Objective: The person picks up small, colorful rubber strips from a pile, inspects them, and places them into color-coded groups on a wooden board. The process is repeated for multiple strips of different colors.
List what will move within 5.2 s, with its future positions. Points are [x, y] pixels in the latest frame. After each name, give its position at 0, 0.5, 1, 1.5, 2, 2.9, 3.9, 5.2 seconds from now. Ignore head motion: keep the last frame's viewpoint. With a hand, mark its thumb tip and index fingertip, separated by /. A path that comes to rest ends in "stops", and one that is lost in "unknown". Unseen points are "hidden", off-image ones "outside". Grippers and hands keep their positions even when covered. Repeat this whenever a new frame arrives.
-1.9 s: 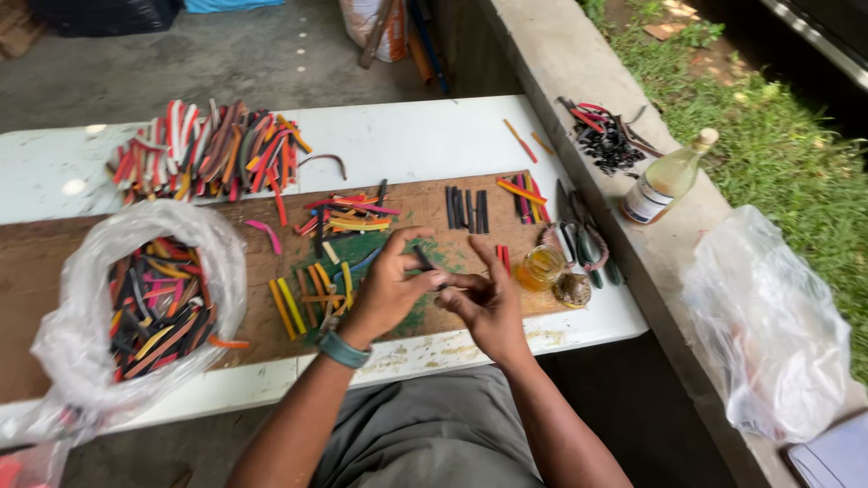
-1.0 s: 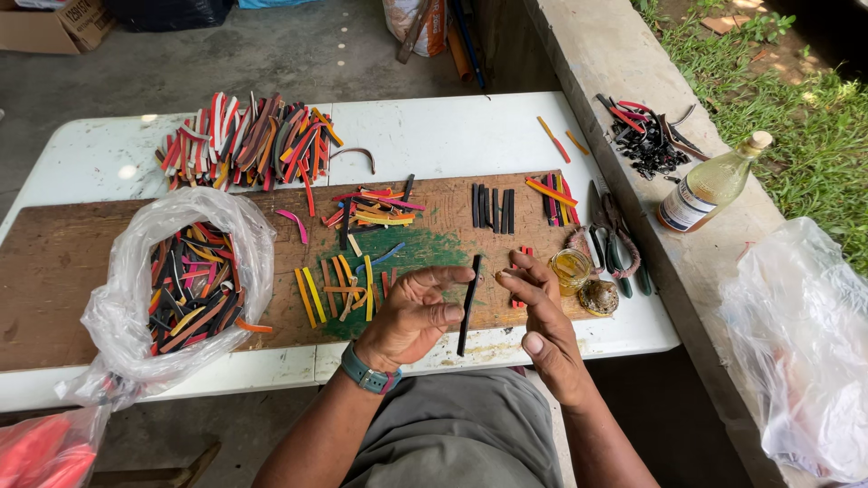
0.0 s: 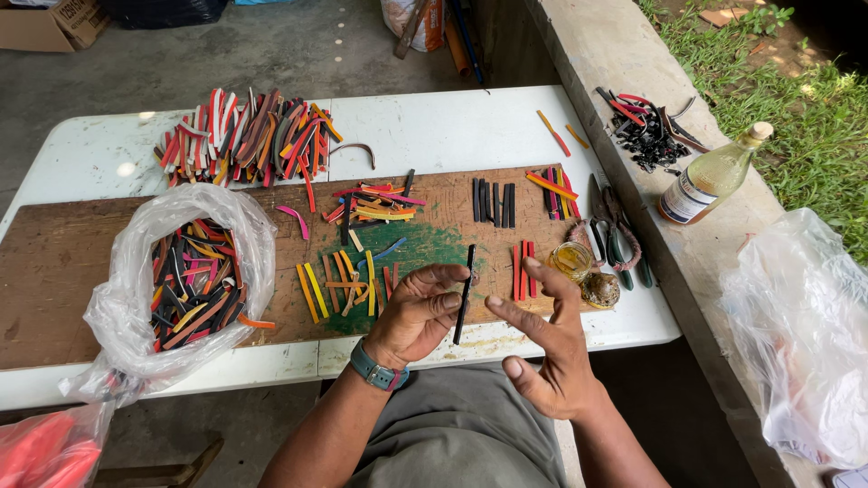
black rubber strip: [464, 294] [470, 291] [465, 284] [471, 208] stops
black rubber strip: [346, 218] [346, 218] [346, 218] [346, 218] [346, 218] hidden [433, 258] [473, 289]
left hand: [456, 299]/[464, 271] [458, 318]/[472, 266] [452, 316]/[469, 263] [468, 214]/[470, 197] [447, 190]/[450, 179] [354, 221]/[350, 220] [429, 270]/[432, 246] [465, 300]/[472, 268]
right hand: [505, 366]/[492, 309] [486, 361]/[479, 305] [485, 398]/[477, 352] [593, 336]/[604, 300] [585, 291]/[586, 268] [569, 298]/[570, 264] [576, 309]/[580, 272] [500, 366]/[491, 313]

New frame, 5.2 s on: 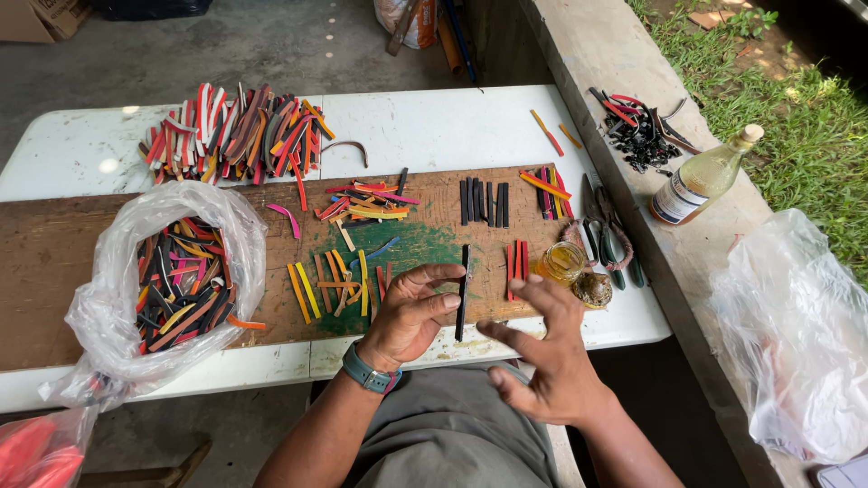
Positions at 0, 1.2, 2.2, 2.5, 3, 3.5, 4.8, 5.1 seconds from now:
black rubber strip: [462, 293] [456, 285] [456, 208] [464, 203] stops
black rubber strip: [400, 183] [400, 183] [400, 183] [400, 183] [417, 174] [439, 162] [492, 328] [489, 323]
left hand: [455, 302]/[462, 269] [449, 307]/[456, 257] [451, 217]/[457, 191] [438, 203]/[441, 190] [408, 193]/[404, 190] [439, 191]/[440, 182] [479, 333]/[491, 293] [474, 328]/[486, 288]
right hand: [491, 369]/[481, 316] [478, 388]/[469, 330] [581, 317]/[594, 277] [582, 294]/[592, 260] [567, 298]/[563, 264] [565, 307]/[564, 274] [515, 362]/[512, 294] [510, 372]/[501, 307]

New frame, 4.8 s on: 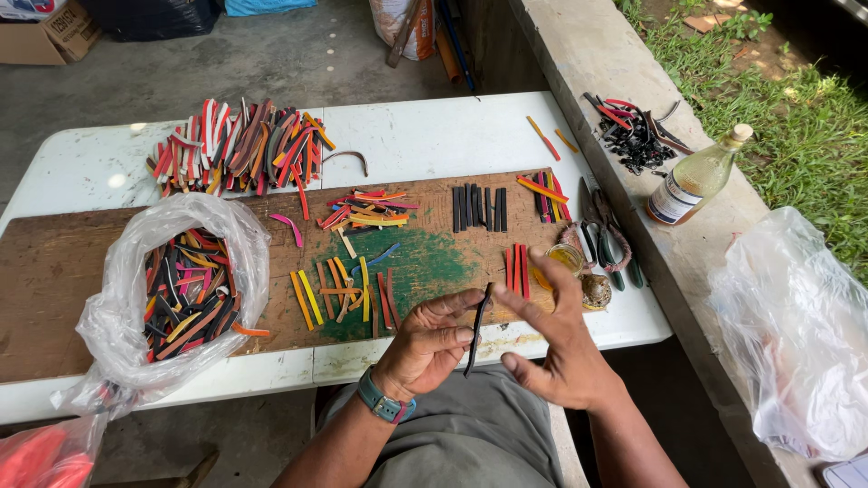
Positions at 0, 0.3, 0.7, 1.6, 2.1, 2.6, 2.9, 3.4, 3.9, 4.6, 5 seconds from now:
black rubber strip: [477, 329] [474, 325] [466, 313] [462, 303] [452, 277] [452, 210] stops
left hand: [467, 335]/[479, 295] [462, 331]/[474, 291] [458, 324]/[464, 289] [452, 337]/[463, 274] [441, 307]/[448, 259] [446, 214]/[452, 199] [438, 204]/[436, 192] [373, 224]/[376, 221] [371, 227]/[375, 225] [356, 196]/[361, 186] [425, 265]/[430, 239]
right hand: [501, 363]/[497, 295] [497, 373]/[487, 309] [499, 388]/[486, 328] [487, 420]/[473, 368] [487, 407]/[476, 359] [572, 296]/[576, 273] [570, 288]/[571, 268] [567, 289]/[560, 261] [563, 298]/[564, 268] [577, 307]/[574, 275] [539, 339]/[524, 275]

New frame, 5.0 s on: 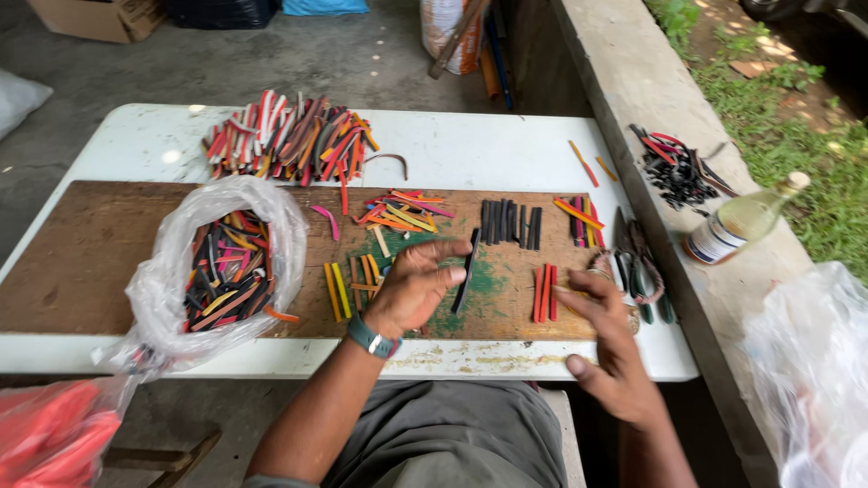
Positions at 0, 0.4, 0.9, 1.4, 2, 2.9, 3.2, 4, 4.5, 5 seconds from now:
black rubber strip: [467, 271] [509, 320] [503, 311] [512, 306] [505, 300] [481, 224] stops
left hand: [458, 274]/[466, 249] [492, 322]/[505, 285] [485, 313]/[496, 279] [489, 328]/[503, 277] [484, 323]/[499, 269] [477, 224]/[479, 206] [449, 193]/[450, 183] [399, 203]/[406, 203] [408, 207]/[421, 207] [399, 174]/[400, 167]
right hand: [569, 361]/[559, 297] [529, 353]/[532, 277] [525, 379]/[516, 328] [517, 372]/[511, 314] [501, 407]/[493, 364] [612, 320]/[618, 293] [604, 310]/[606, 294] [601, 312]/[603, 297] [602, 315]/[603, 298] [607, 299]/[618, 273]

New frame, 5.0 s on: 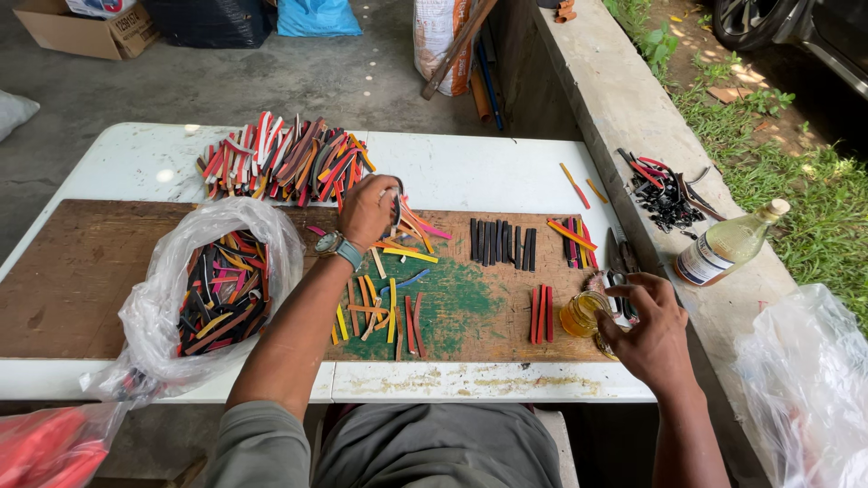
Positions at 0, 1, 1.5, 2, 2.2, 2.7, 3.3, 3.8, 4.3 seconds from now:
black and white rubber strip: [397, 207] [392, 226] [351, 212] [445, 316] [483, 339] [481, 366] [500, 357] [493, 347] [481, 325]
small bunch of colorful rubber strips: [408, 235] [411, 234] [389, 234] stops
left hand: [393, 190]/[394, 183] [388, 224]/[388, 216] [357, 217]/[352, 208] [440, 317]/[442, 291] [478, 344]/[485, 315] [480, 367]/[479, 349] [493, 359]/[489, 348] [493, 358]/[487, 332] [474, 320]/[464, 304]
right hand: [600, 316]/[610, 291] [419, 253]/[451, 196] [396, 252]/[413, 194] [500, 335]/[505, 279] [504, 342]/[520, 293] [492, 343]/[508, 299] [505, 327]/[524, 292] [512, 335]/[524, 294] [488, 368]/[512, 327]

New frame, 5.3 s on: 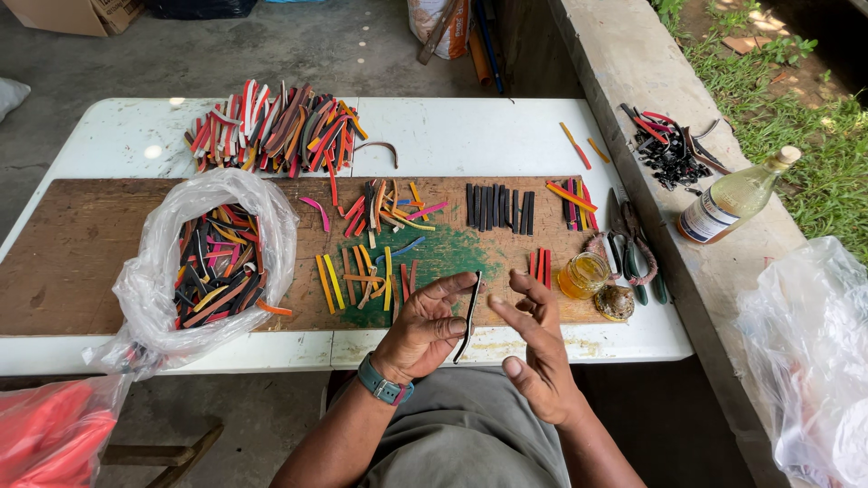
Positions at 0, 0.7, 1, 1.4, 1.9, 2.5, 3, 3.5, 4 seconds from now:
black and white rubber strip: [469, 317] [467, 323] [468, 319] [473, 306] [473, 294] [467, 276] [469, 217] stops
left hand: [462, 326]/[473, 279] [462, 329]/[475, 280] [461, 327]/[473, 277] [464, 326]/[470, 279] [466, 327]/[473, 266] [465, 300]/[468, 246] [462, 227]/[472, 193] [434, 193]/[439, 172] [403, 225]/[426, 213]
right hand: [501, 366]/[487, 305] [495, 349]/[490, 299] [490, 370]/[480, 322] [490, 366]/[484, 316] [496, 387]/[483, 340] [550, 320]/[545, 270] [589, 327]/[594, 285] [575, 328]/[586, 289] [560, 326]/[575, 290]

